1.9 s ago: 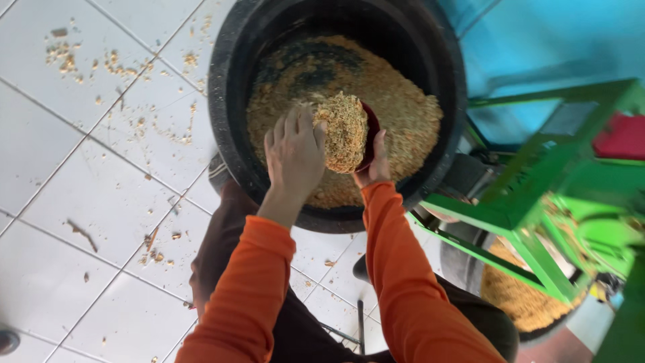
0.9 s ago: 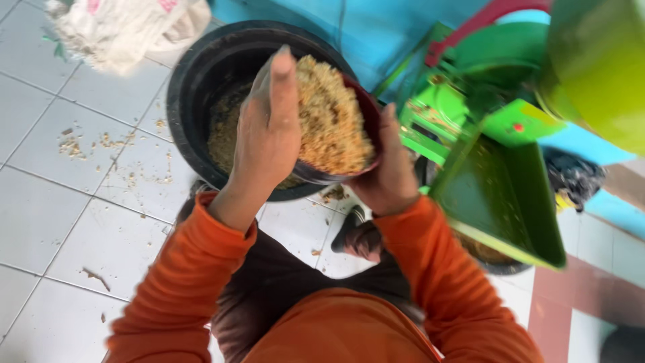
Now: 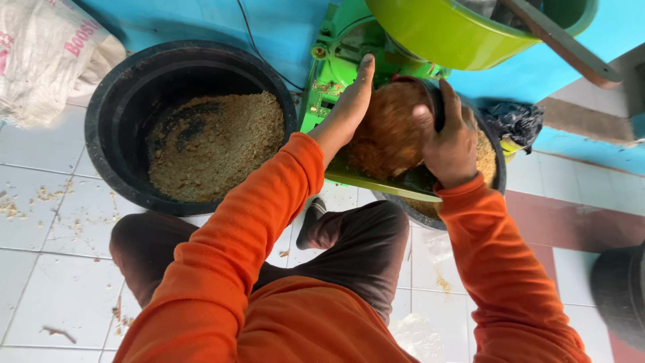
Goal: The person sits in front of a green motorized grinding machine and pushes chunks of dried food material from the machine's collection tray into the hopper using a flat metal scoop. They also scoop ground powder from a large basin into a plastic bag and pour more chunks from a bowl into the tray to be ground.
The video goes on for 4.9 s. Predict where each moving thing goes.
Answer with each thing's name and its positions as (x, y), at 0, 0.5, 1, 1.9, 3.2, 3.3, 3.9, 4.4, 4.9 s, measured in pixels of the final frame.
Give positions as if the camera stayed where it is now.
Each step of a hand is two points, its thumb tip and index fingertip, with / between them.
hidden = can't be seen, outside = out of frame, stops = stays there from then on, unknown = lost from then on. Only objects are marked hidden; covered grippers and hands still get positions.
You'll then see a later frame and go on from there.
red and black bowl: (418, 121) (411, 99) (420, 116) (396, 88) (382, 88) (382, 88) (378, 82) (276, 52) (193, 146)
portion of dried food chunks and crumbs: (388, 129) (374, 146) stops
left hand: (369, 51)/(380, 72) (364, 69)/(380, 94) (353, 109)/(356, 84) (348, 91)/(347, 94) (339, 92)/(345, 100) (338, 93)/(345, 101) (331, 94)/(338, 104) (240, 92)/(248, 93) (185, 177)/(182, 174)
right hand: (418, 111)/(445, 80) (392, 148)/(424, 98) (415, 171)/(453, 118) (442, 149)/(439, 148) (416, 168)/(422, 162) (418, 169)/(424, 162) (457, 244)/(453, 233) (436, 191)/(437, 176) (397, 131)/(392, 115)

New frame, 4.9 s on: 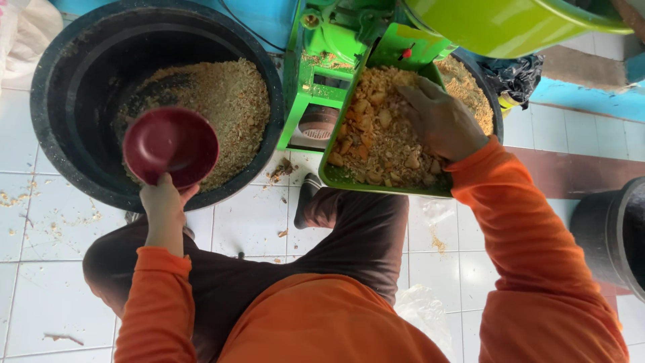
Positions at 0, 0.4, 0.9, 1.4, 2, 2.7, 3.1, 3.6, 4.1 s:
red and black bowl: (171, 147) (174, 151) (175, 150) (178, 149) (196, 154) (195, 161) (173, 138) stops
long flat spatula: (633, 14) (633, 14) (633, 14) (633, 14) (633, 14) (633, 14) (633, 14) (633, 14) (582, 12)
portion of dried food chunks and crumbs: (383, 131) (380, 128) (380, 128) (380, 128) (380, 128) (376, 128) (369, 132) (388, 123) (389, 119)
left hand: (166, 171)/(162, 166) (176, 170)/(176, 165) (178, 169)/(181, 163) (180, 168)/(181, 163) (196, 167)/(198, 163) (197, 169)/(198, 174) (193, 157)/(184, 159) (347, 145)/(345, 120) (368, 126)/(363, 108)
right hand: (403, 111)/(397, 93) (391, 160)/(380, 155) (392, 163)/(390, 155) (383, 163)/(383, 154) (466, 207)/(471, 201) (401, 146)/(405, 125) (377, 111)/(377, 94) (396, 158)/(389, 146) (569, 57)/(629, 19)

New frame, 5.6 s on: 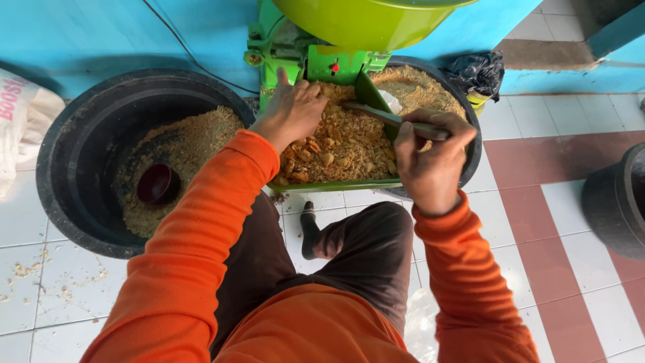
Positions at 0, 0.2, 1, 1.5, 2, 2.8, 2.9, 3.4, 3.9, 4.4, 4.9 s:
long flat spatula: (393, 120) (387, 116) (397, 122) (364, 107) (358, 120) (418, 143) (410, 138) (389, 128) (381, 120) (370, 128) (369, 134)
left hand: (304, 109)/(319, 100) (304, 116)/(323, 105) (311, 116)/(307, 113) (309, 125)/(291, 136) (301, 130)/(291, 134) (320, 95)/(317, 96) (315, 100)/(316, 101) (308, 118)/(306, 122) (303, 98)/(301, 109) (292, 131)/(283, 139) (297, 134)/(297, 132)
right hand: (412, 123)/(439, 119) (407, 127)/(433, 125) (409, 128)/(431, 131) (390, 126)/(412, 123) (377, 141)/(404, 140) (444, 167)/(473, 170) (429, 158)/(457, 158) (397, 148)/(422, 148) (402, 152)/(429, 150) (394, 149)/(417, 151) (382, 156)/(409, 155)

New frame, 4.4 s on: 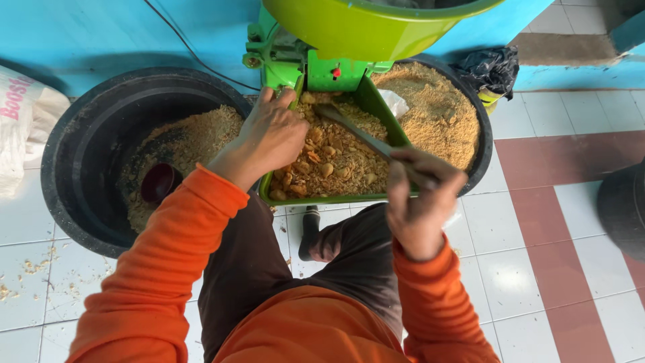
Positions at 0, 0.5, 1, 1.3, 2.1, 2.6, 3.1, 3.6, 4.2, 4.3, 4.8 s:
long flat spatula: (371, 141) (370, 147) (363, 139) (376, 142) (378, 141) (375, 135) (360, 135) (380, 133) (376, 139) (371, 137) (353, 131)
left hand: (293, 136)/(284, 144) (298, 139)/(298, 137) (292, 131)/(305, 125) (299, 111)/(310, 102) (298, 135)/(301, 130) (298, 153)/(297, 151) (296, 151)/(299, 148) (304, 120)/(306, 123) (292, 129)/(299, 127) (293, 141)/(295, 142) (300, 152)/(297, 149)
right hand: (397, 160)/(422, 163) (385, 167)/(413, 168) (372, 160)/(397, 157) (394, 165)/(419, 164) (390, 164)/(413, 161) (388, 162)/(403, 159) (381, 165)/(390, 158) (401, 165)/(410, 161) (411, 173)/(422, 169) (401, 167)/(412, 164) (370, 162)/(379, 157)

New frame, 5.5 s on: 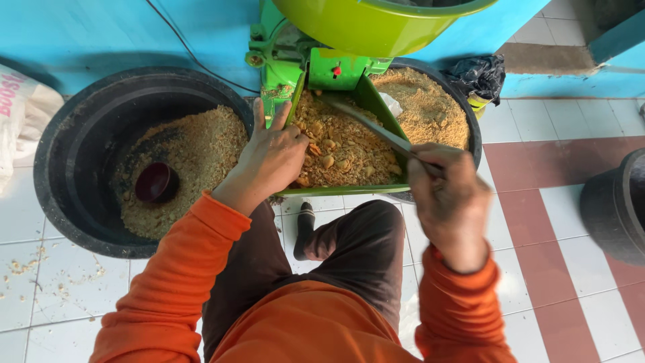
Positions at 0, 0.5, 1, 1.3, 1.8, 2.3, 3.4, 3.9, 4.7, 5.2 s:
long flat spatula: (385, 134) (357, 134) (359, 125) (428, 151) (373, 129) (377, 132) (395, 145) (362, 135) (369, 131) (354, 132)
left hand: (298, 151)/(297, 147) (297, 152)/(295, 146) (288, 150)/(283, 153) (280, 146)/(274, 155) (285, 142)/(279, 149) (288, 141)/(284, 149) (312, 109)/(312, 107) (292, 126)/(288, 133) (300, 144)/(298, 141) (301, 157)/(300, 149)
right hand: (414, 161)/(426, 160) (382, 157)/(390, 151) (370, 152)/(376, 147) (465, 181)/(480, 176) (393, 163)/(398, 157) (402, 161)/(410, 158) (422, 185)/(429, 184) (379, 163)/(384, 161) (387, 159)/(392, 157) (371, 165)/(378, 161)

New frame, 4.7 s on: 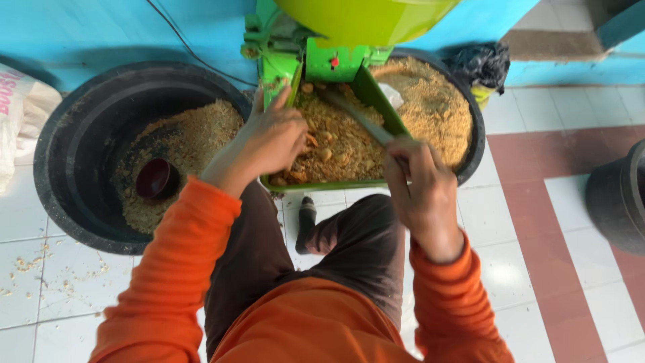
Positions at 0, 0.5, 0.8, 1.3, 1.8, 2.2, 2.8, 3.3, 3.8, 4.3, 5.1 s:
long flat spatula: (368, 124) (352, 125) (384, 123) (380, 115) (393, 121) (363, 112) (368, 115) (417, 154) (366, 110) (374, 117) (364, 111)
left hand: (299, 138)/(297, 135) (300, 151)/(299, 143) (302, 148)/(302, 141) (305, 141)/(309, 133) (322, 152)/(326, 139) (317, 152)/(325, 141) (318, 145)/(321, 137) (326, 92)/(326, 86) (326, 159)/(324, 152) (328, 116)/(321, 120) (299, 147)/(304, 147)
right hand: (387, 152)/(391, 150) (371, 159)/(377, 154) (419, 154)/(425, 149) (408, 140)/(414, 136) (428, 145)/(435, 140) (375, 140)/(378, 137) (385, 144)/(387, 139) (456, 192)/(467, 186) (377, 137)/(376, 124) (388, 145)/(389, 130) (377, 135)/(376, 129)

